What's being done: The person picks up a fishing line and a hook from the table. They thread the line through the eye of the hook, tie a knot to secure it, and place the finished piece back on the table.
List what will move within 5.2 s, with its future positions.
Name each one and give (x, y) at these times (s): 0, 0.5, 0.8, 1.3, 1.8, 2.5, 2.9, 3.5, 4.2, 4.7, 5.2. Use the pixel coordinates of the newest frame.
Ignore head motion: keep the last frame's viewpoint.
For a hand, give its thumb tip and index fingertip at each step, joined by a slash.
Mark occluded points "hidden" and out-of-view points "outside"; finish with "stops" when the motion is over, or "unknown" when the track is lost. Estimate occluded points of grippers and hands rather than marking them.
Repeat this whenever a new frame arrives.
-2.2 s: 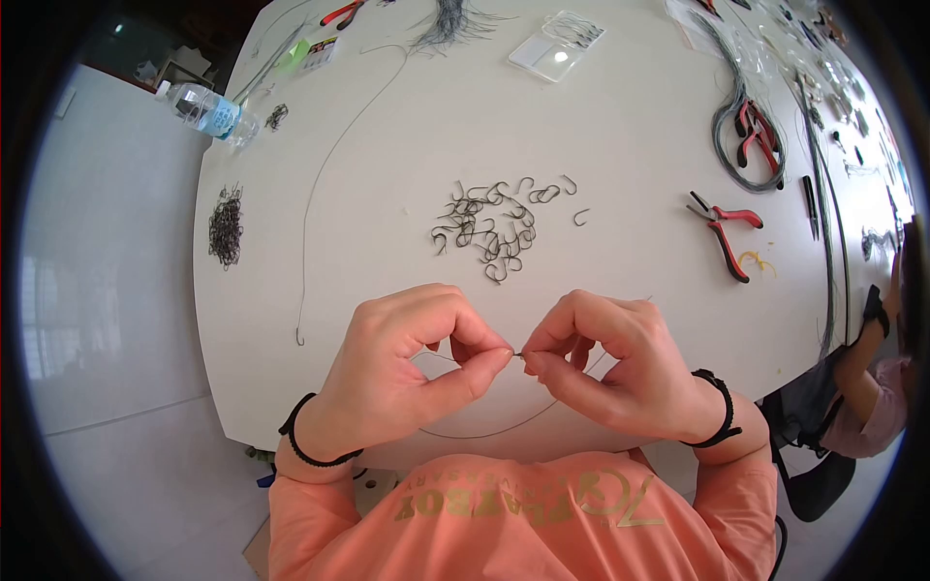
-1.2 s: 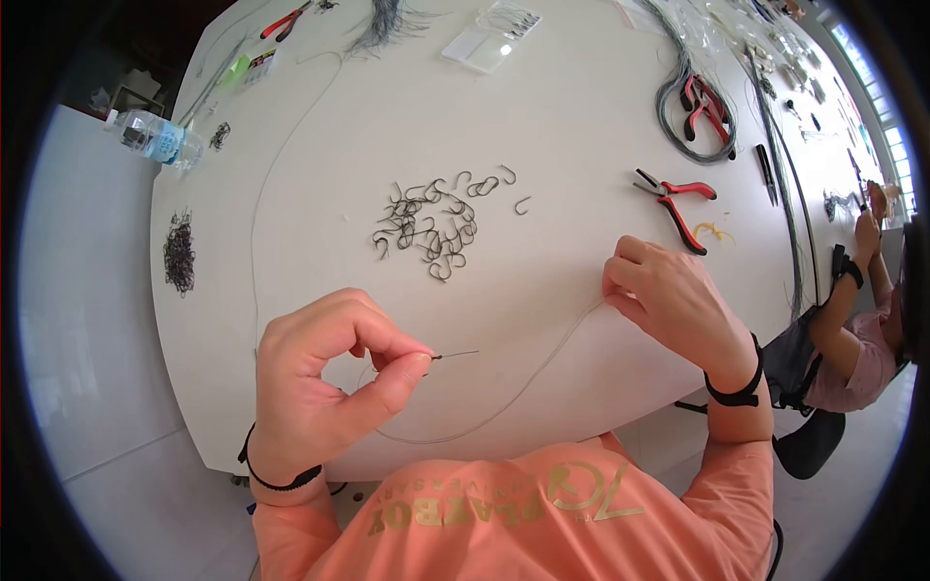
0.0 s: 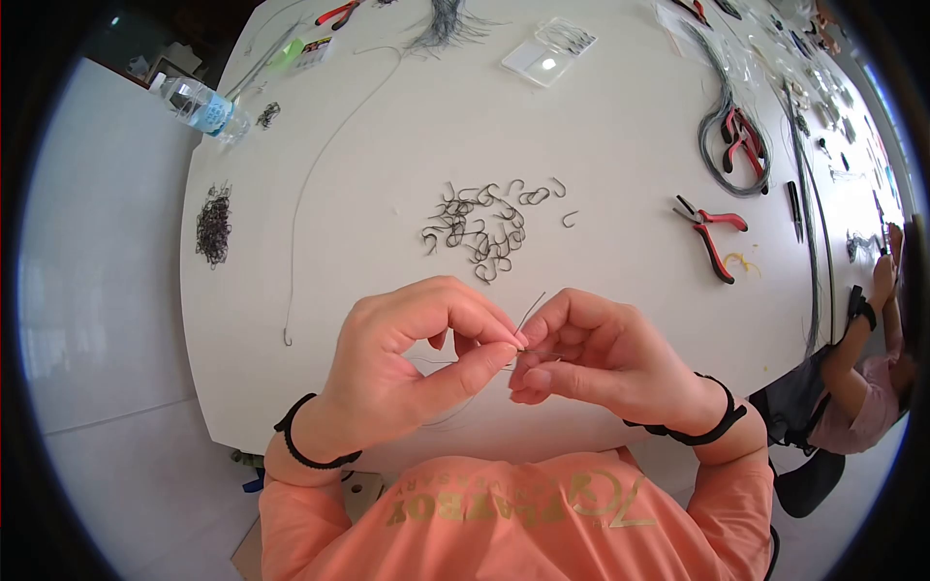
small dark fishing hook: (520, 352) (522, 356) (525, 364) (527, 372) (523, 361) (522, 366) (524, 365) (518, 356) stops
thin gray fishing line: (453, 415) (545, 337) (537, 353) (535, 365) (510, 389) (531, 324) (532, 323) (530, 320) (514, 380) (510, 387) (508, 387)
left hand: (493, 351)/(495, 349) (493, 353)/(497, 349) (499, 365)/(503, 362) (502, 374)/(505, 367) (506, 363)/(501, 361) (495, 367)/(498, 362) (496, 369)/(502, 363) (489, 359)/(493, 355) stops
right hand: (535, 378)/(513, 335) (585, 334)/(593, 329) (573, 349)/(573, 347) (562, 363)/(573, 359) (550, 392)/(544, 347) (541, 368)/(548, 357) (542, 365)/(552, 356) (564, 331)/(562, 314) (578, 344)/(568, 333) (543, 358)/(557, 344) (539, 352)/(554, 347)

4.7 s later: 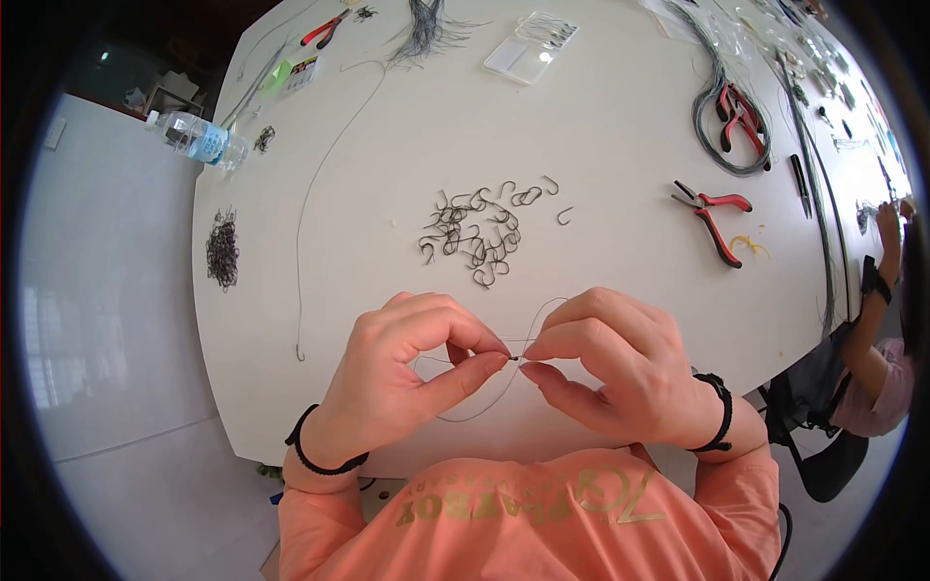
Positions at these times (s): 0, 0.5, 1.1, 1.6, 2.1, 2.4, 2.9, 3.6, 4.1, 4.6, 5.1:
thin gray fishing line: (503, 392) (502, 392) (500, 396) (499, 398) (504, 402) (502, 407) stops
left hand: (483, 361)/(491, 359) (488, 364)/(492, 359) (493, 370)/(495, 366) (498, 373)/(497, 368) (495, 375)/(496, 369) (495, 368)/(489, 371) (492, 372)/(489, 374) (491, 371)/(495, 364) (485, 364)/(484, 365) (476, 356)/(473, 359) (477, 350)/(472, 354)
right hand: (534, 362)/(544, 348) (531, 356)/(543, 351) (550, 350)/(551, 339) (551, 359)/(543, 356) (551, 365)/(546, 361) (538, 369)/(532, 355) (549, 370)/(532, 362) (548, 367)/(536, 360) (541, 359)/(539, 345) (545, 337)/(547, 332) (537, 347)/(524, 341)

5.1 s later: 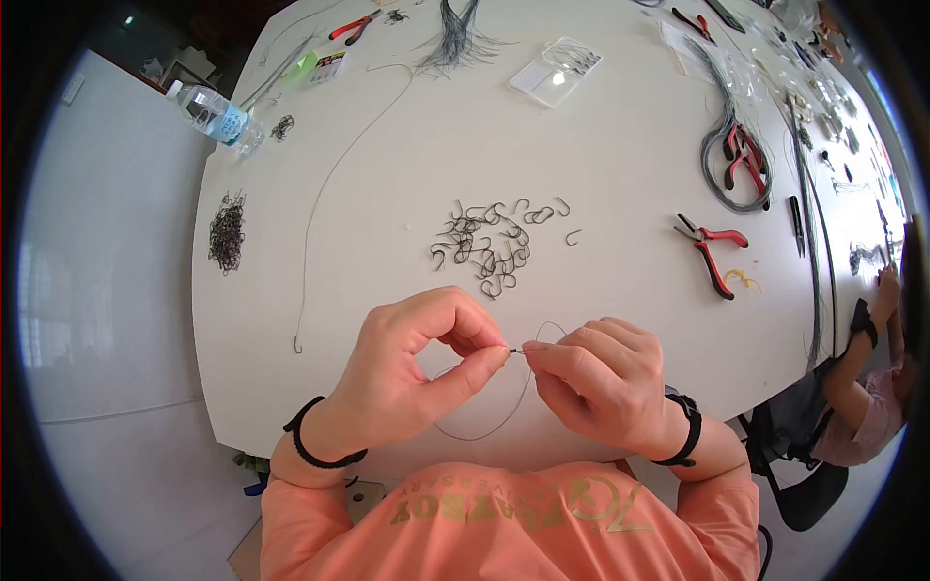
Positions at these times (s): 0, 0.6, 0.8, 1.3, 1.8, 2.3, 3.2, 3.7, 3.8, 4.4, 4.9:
small dark fishing hook: (513, 350) (519, 347) (522, 358) (533, 379) (531, 368) (525, 348) (542, 370) (544, 382) (544, 383) (532, 365) (528, 349)
thin gray fishing line: (510, 415) (509, 415) (511, 412) (522, 425) (529, 424) (523, 432) (532, 425) stops
left hand: (490, 355)/(485, 357) (495, 351)/(494, 350) (502, 359)/(497, 357) (503, 378)/(504, 377) (515, 373)/(507, 372) (511, 352)/(501, 353) (515, 365)/(514, 368) (523, 379)/(513, 383) (519, 378)/(518, 379) (514, 367)/(509, 367) (507, 347)/(514, 350)
right hand: (543, 357)/(534, 350) (552, 375)/(531, 361) (558, 367)/(537, 359) (551, 359)/(553, 353) (545, 358)/(552, 358) (553, 363)/(535, 360) (555, 355)/(565, 354) (552, 358)/(556, 353) (550, 359)/(554, 356) (546, 368)/(550, 365) (540, 385)/(548, 375)

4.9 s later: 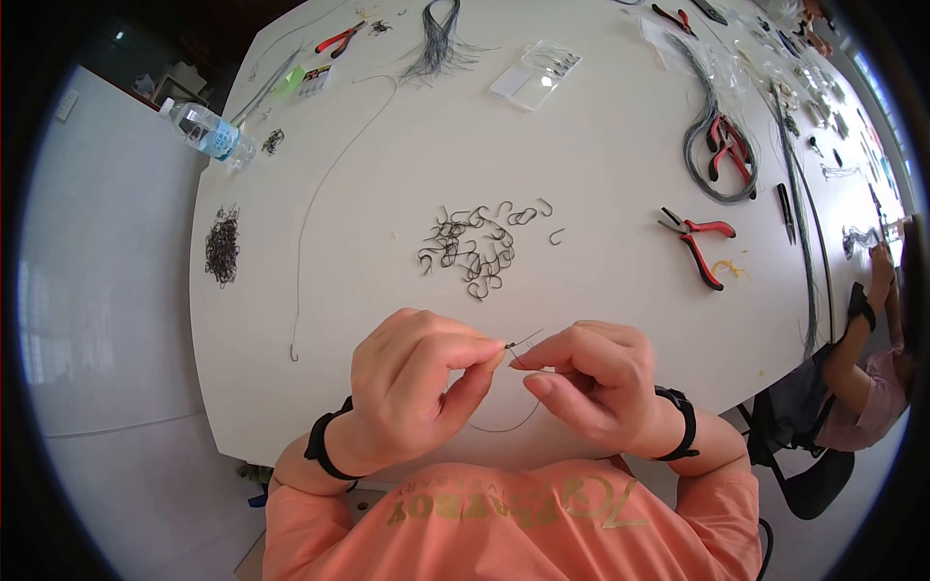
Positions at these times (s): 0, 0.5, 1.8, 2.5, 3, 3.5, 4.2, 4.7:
small dark fishing hook: (509, 346) (519, 356) (516, 352) (522, 353) (502, 335) (515, 341) (529, 359) (534, 369)
thin gray fishing line: (520, 423) (529, 427) (529, 436) (531, 437) (527, 419) (513, 416) (531, 417) (540, 417)
left hand: (490, 344)/(493, 346) (487, 350)/(499, 361) (499, 352)/(494, 347) (506, 359)/(500, 354) (486, 341)/(481, 340) (493, 341)/(493, 339) (509, 357)/(508, 359) (512, 367)/(513, 367)
right hand: (522, 380)/(530, 370) (533, 341)/(509, 390) (548, 347)/(556, 315) (537, 347)/(546, 354) (518, 364)/(520, 348) (533, 364)/(518, 367) (545, 349)/(544, 344) (546, 347)/(551, 345)

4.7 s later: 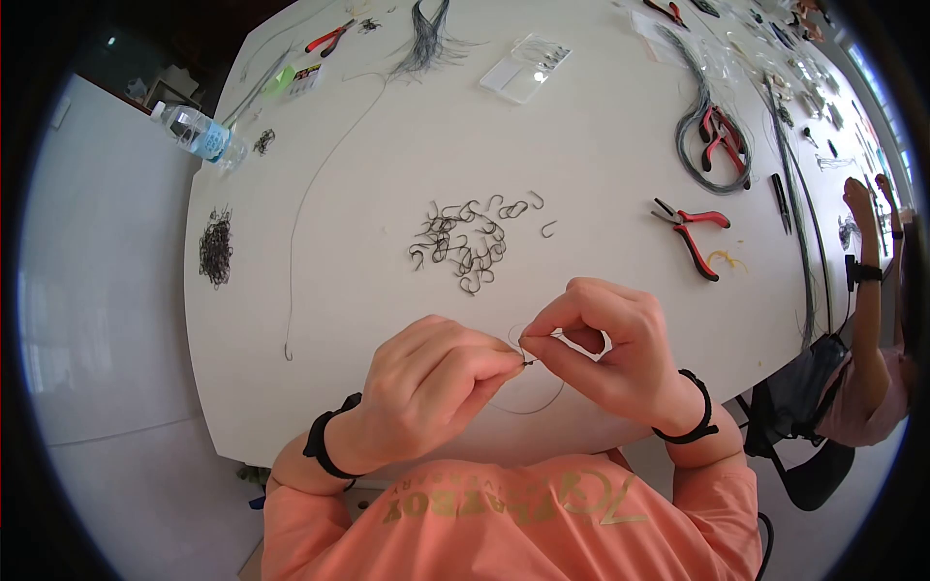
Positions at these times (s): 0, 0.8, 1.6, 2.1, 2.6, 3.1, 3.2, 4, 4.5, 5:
small dark fishing hook: (526, 363) (515, 352) (516, 340) (526, 355) (523, 353) (519, 348) (516, 343) (520, 338) (526, 353) (510, 332)
thin gray fishing line: (533, 411) (522, 411) (524, 399) (531, 401) (534, 390) (530, 391) (526, 392) (521, 382) (518, 298) (518, 282)
left hand: (504, 361)/(505, 361) (498, 350)/(493, 352) (488, 335)/(502, 336) (501, 351)/(503, 355) (499, 362)/(504, 350) (497, 358)/(500, 349) (499, 353)/(499, 345) (491, 336)/(504, 333) (498, 352)/(504, 347) (481, 331)/(488, 330)
right hand: (538, 340)/(542, 337) (517, 340)/(523, 347) (543, 348)/(534, 346) (540, 334)/(546, 335) (544, 338)/(543, 338) (537, 344)/(538, 342) (536, 346)/(537, 343) (553, 349)/(532, 339) (538, 329)/(546, 325) (533, 356)/(516, 351)

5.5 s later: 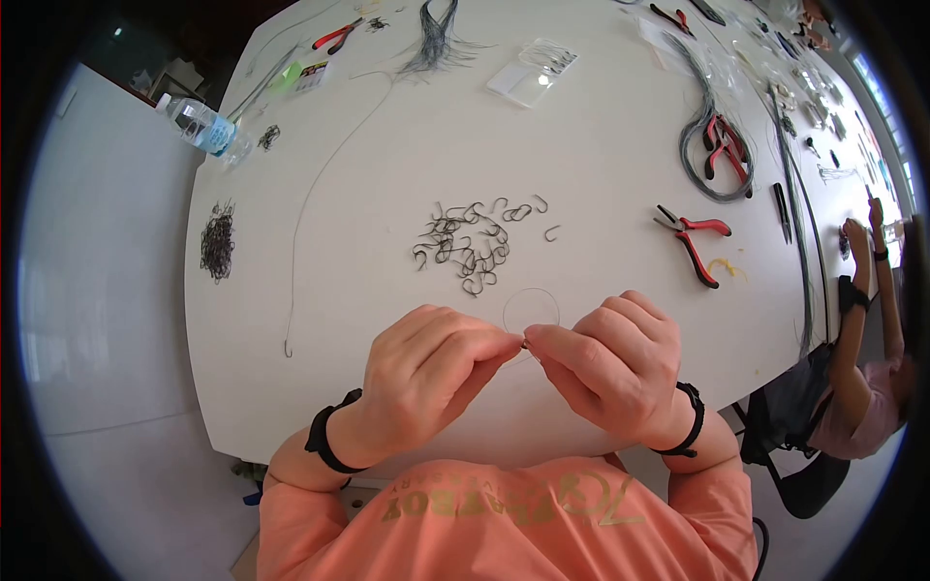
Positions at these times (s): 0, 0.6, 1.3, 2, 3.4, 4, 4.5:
thin gray fishing line: (530, 289) (523, 293) (524, 291) (536, 309) (542, 322) (532, 307) (518, 315)
left hand: (493, 341)/(504, 341) (505, 357)/(501, 349) (494, 334)/(496, 329) (502, 342)/(505, 344) (493, 333)/(504, 331) (504, 358)/(505, 357) (501, 356)/(497, 352)
right hand: (557, 342)/(539, 330) (534, 343)/(532, 340) (530, 357)/(519, 359) (560, 341)/(545, 327) (538, 370)/(525, 367) (543, 332)/(550, 333) (526, 355)/(526, 355)

